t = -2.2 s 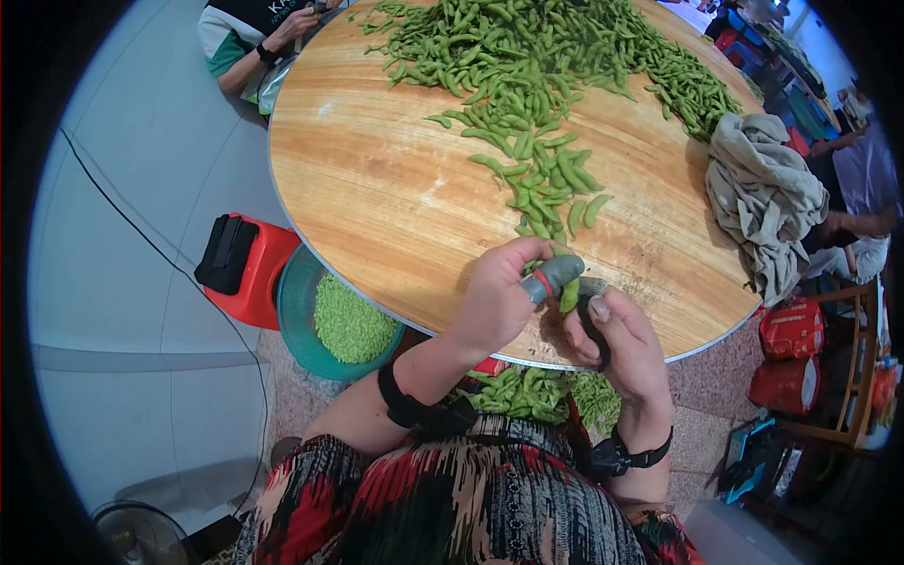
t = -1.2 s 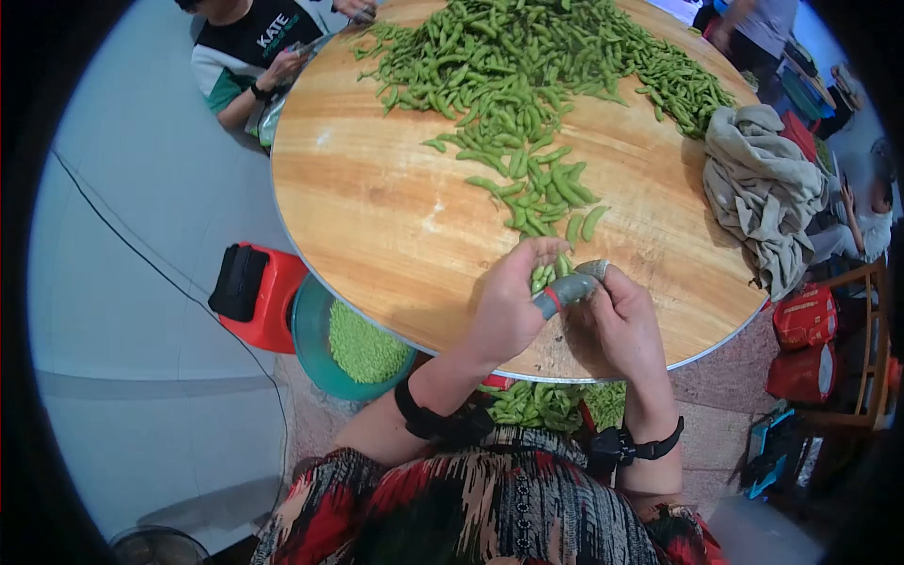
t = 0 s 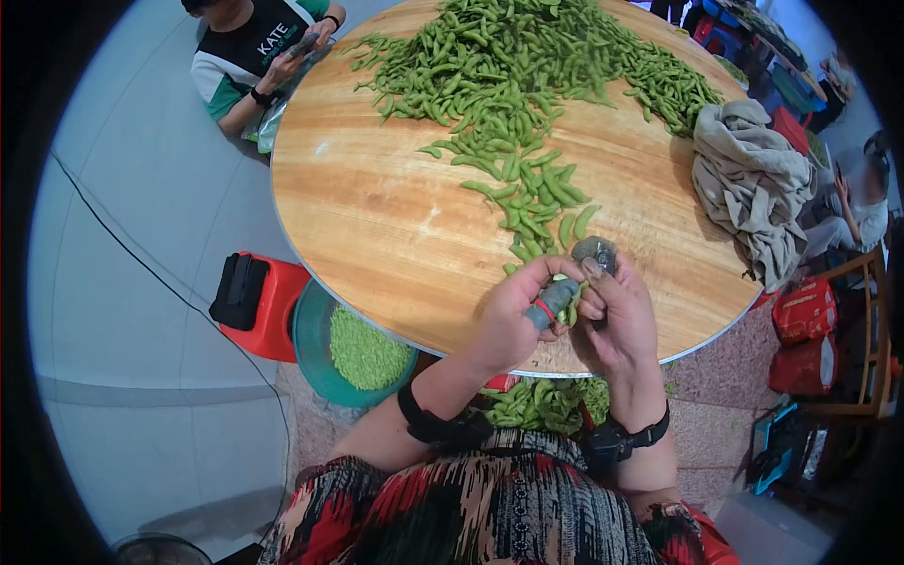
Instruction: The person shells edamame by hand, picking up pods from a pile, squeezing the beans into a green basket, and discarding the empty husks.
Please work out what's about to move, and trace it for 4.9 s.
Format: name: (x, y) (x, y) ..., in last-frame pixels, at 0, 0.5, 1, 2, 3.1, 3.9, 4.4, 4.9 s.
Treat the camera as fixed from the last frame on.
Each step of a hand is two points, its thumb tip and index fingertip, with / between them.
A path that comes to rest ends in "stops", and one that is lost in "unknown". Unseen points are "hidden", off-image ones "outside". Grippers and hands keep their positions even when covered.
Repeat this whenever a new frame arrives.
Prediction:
small black shelling blade: (602, 261) (590, 315) (590, 305) (590, 286) (568, 323) (585, 293) (594, 276) (595, 276)
green edamame pod: hidden hidden hidden (553, 274) (553, 293) (549, 279) (559, 261) (561, 285)
left hand: (566, 301)/(577, 280) (352, 296)/(356, 293) (402, 317)/(413, 288) (525, 259)/(519, 242) (544, 279)/(551, 284) (541, 285)/(561, 277) (563, 305)/(565, 240) (563, 314)/(582, 286)
right hand: (591, 262)/(589, 254) (570, 321)/(572, 315) (501, 310)/(526, 294) (568, 286)/(569, 277) (566, 301)/(554, 312) (562, 307)/(564, 311) (575, 277)/(574, 261) (581, 281)/(577, 271)

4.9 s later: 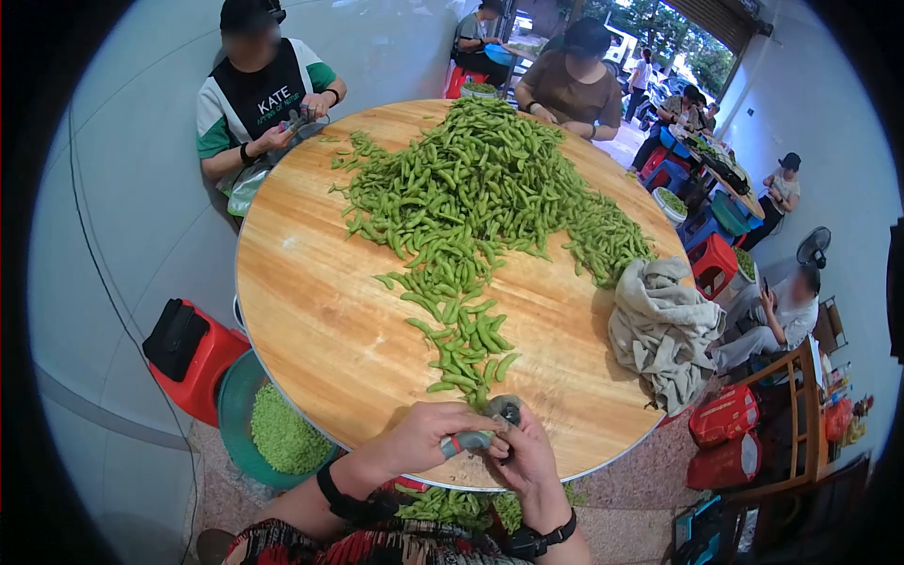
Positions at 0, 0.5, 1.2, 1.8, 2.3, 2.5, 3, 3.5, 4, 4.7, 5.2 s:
small black shelling blade: (510, 415) (509, 426) (500, 416) (479, 457) (479, 460) (478, 462) (453, 401) (462, 430) (471, 462) (467, 429) (464, 408)
green edamame pod: (481, 420) (481, 442) hidden hidden hidden hidden hidden hidden hidden hidden hidden
green edamame pod: hidden hidden (482, 395) (477, 418) (472, 439) (466, 443) (409, 417) hidden hidden hidden hidden
green edamame pod: hidden hidden hidden hidden hidden hidden (434, 384) (447, 440) (454, 437) (461, 418) (410, 401)
handful of shelled beans: hidden hidden hidden hidden hidden hidden hidden (412, 428) (418, 421) (438, 426) hidden
left hand: (482, 444)/(498, 424) (458, 440)/(470, 434) (450, 414)/(455, 399) (458, 434)/(458, 421) (464, 432)/(470, 429) (455, 430)/(464, 430) (399, 416)/(407, 407) (443, 435)/(455, 418) (451, 426)/(448, 422) (464, 433)/(467, 419) (405, 401)/(417, 385)
right hand: (498, 419)/(496, 410) (496, 427)/(495, 419) (485, 413)/(499, 414) (481, 439)/(465, 454) (479, 442)/(469, 455) (477, 444)/(465, 454) (446, 400)/(455, 395) (452, 432)/(444, 430) (471, 442)/(458, 458) (476, 430)/(472, 440) (462, 407)/(468, 396)

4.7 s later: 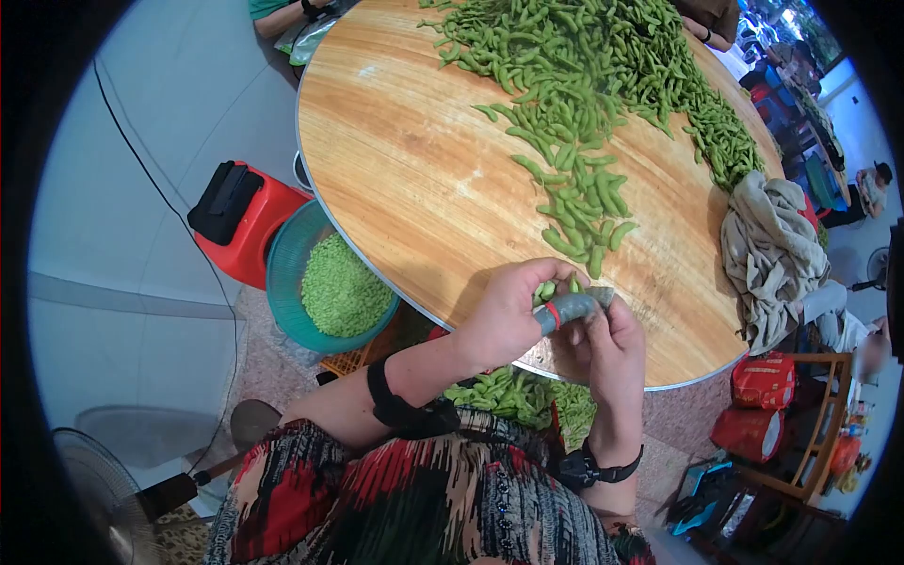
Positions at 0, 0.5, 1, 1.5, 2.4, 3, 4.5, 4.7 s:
small black shelling blade: (578, 301) (575, 274) hidden hidden (598, 342) hidden hidden (607, 330)
green edamame pod: (573, 285) (513, 252) hidden hidden hidden hidden hidden hidden
green edamame pod: hidden hidden (546, 262) (578, 316) (582, 319) (588, 282) (582, 344) (580, 316)
handful of shelled beans: (544, 291) hidden hidden hidden (554, 290) (563, 256) hidden (559, 294)
left hand: (576, 305)/(583, 288) (507, 251)/(527, 232) (532, 347)/(550, 332) (564, 308)/(568, 298) (588, 288)/(585, 289) (591, 265)/(595, 246) (586, 313)/(593, 308) (589, 316)/(586, 302)
right hand: (588, 305)/(580, 317) (573, 272)/(582, 260) (565, 280)/(578, 273) (609, 298)/(587, 302) (597, 314)/(579, 317) (604, 275)/(596, 284) (594, 335)/(584, 350) (587, 317)/(578, 329)

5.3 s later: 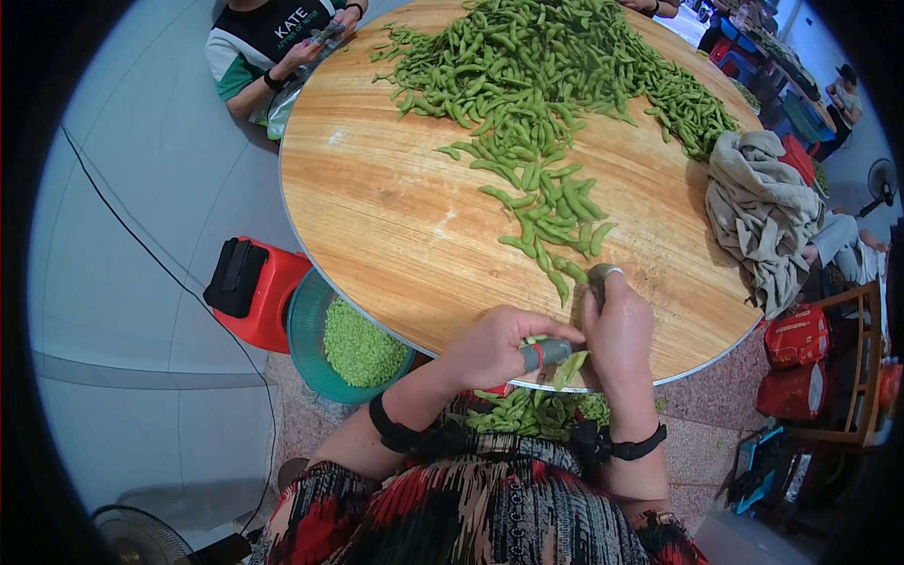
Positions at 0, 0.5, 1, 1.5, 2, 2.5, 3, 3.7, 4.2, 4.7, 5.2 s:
small black shelling blade: (597, 290) (584, 342) (584, 348) (585, 334) (585, 322) (620, 313) (609, 328) (589, 351) (596, 334) (601, 317) (584, 315)
green edamame pod: (572, 270) (566, 309) (569, 322) (563, 287) (559, 299) (561, 288) (564, 318) hidden hidden hidden hidden
green edamame pod: hidden hidden hidden hidden hidden hidden (601, 301) (566, 327) (574, 334) (568, 310) (561, 317)
handful of shelled beans: (534, 339) (536, 325) (538, 311) (540, 298) hidden hidden hidden (529, 307) (542, 307) (525, 304) (517, 302)
left hand: (562, 360)/(575, 350) (559, 295)/(569, 283) (563, 316)/(571, 309) (563, 304)/(565, 285) (545, 284)/(552, 276) (540, 286)/(552, 266) (554, 302)/(558, 301) (559, 314)/(563, 314) (580, 326)/(577, 319) (550, 313)/(557, 289) (547, 358)/(561, 341)
right hand: (589, 292)/(602, 288) (583, 315)/(571, 332) (580, 317)/(567, 332) (584, 307)/(576, 308) (571, 313)/(575, 315) (610, 306)/(608, 305) (630, 306)/(630, 303) (588, 326)/(579, 354) (583, 328)/(571, 334) (581, 312)/(577, 312) (569, 322)/(566, 306)

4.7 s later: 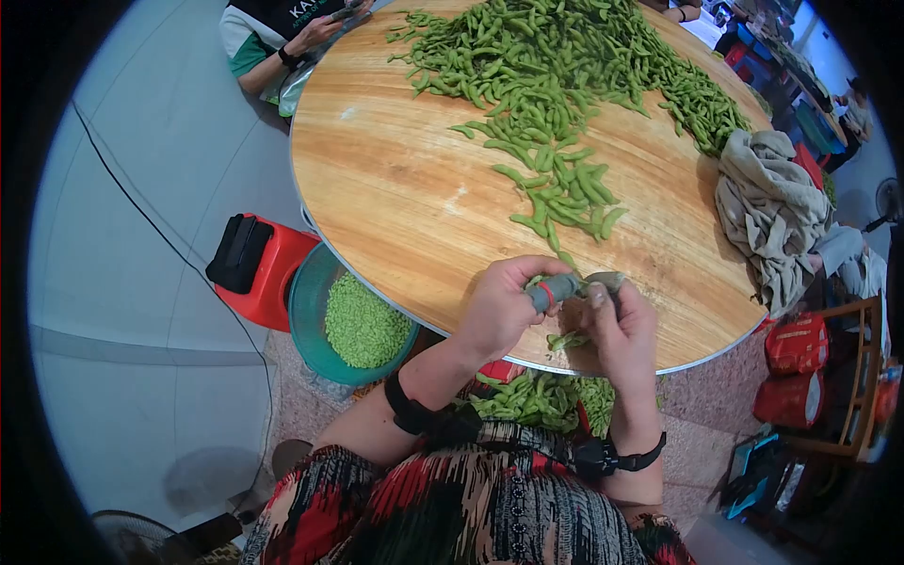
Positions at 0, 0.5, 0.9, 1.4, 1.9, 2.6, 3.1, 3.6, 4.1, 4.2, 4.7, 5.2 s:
small black shelling blade: (612, 298) (596, 295) (604, 294) (609, 362) (612, 284) (578, 318) (570, 306) (571, 321) (584, 300) (587, 296) (597, 279) (597, 289)
green edamame pod: (579, 290) (572, 296) (566, 300) (555, 363) hidden hidden hidden hidden hidden hidden hidden hidden
green edamame pod: hidden (565, 263) (565, 263) (565, 263) (584, 265) (552, 289) (538, 271) (540, 290) (564, 261) (567, 259) (571, 268) (564, 282)
handful of shelled beans: (535, 281) (527, 278) (521, 276) (512, 273) hidden hidden (516, 263) (526, 264) (536, 265) (537, 265) (526, 259) (526, 261)
left hand: (560, 291)/(568, 268) (556, 337)/(571, 319) (562, 275)/(572, 277) (515, 228)/(539, 258) (568, 306)/(583, 278) (560, 277)/(571, 265) (547, 272)/(556, 265) (543, 283)/(546, 279) (567, 280)/(573, 265) (567, 277)/(579, 259) (554, 263)/(565, 253) (556, 269)/(558, 267)
right hand: (592, 292)/(587, 293) (580, 300)/(577, 285) (580, 284)/(584, 271) (594, 375)/(599, 359) (592, 286)/(599, 275) (582, 288)/(563, 312) (583, 279)/(561, 305) (572, 289)/(560, 308) (589, 278)/(582, 290) (584, 284)/(577, 295) (579, 276)/(581, 273) (574, 284)/(564, 291)

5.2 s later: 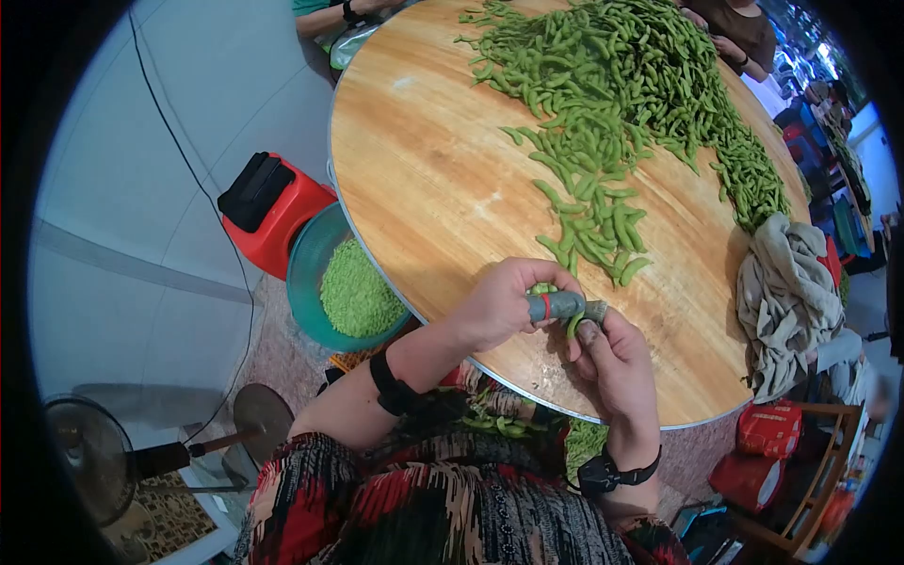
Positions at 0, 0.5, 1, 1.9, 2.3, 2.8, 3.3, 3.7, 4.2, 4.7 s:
small black shelling blade: (603, 335) (600, 345) (609, 308) hidden hidden (633, 334) (626, 328) (617, 315) (574, 381) (568, 273)
green edamame pod: hidden (567, 258) (589, 278) (602, 367) (595, 312) (591, 336) (586, 364) (563, 332) (532, 425) hidden
handful of shelled beans: (542, 288) (536, 305) (534, 327) (563, 315) (577, 309) (580, 327) (572, 336) (512, 337) (477, 314) hidden
left hand: (569, 305)/(572, 303) (561, 324)/(559, 312) (558, 361)/(578, 351) (602, 346)/(603, 342) (603, 326)/(610, 305) (595, 342)/(614, 269) (591, 348)/(599, 338) (542, 309)/(557, 313) (496, 337)/(516, 315) (352, 253)/(352, 223)
right hand: (583, 325)/(570, 328) (578, 333)/(568, 337) (595, 301)/(608, 299) (607, 366)/(594, 384) (612, 335)/(607, 337) (613, 330)/(624, 314) (615, 325)/(614, 316) (595, 303)/(598, 291) (547, 388)/(547, 375) (564, 275)/(579, 272)

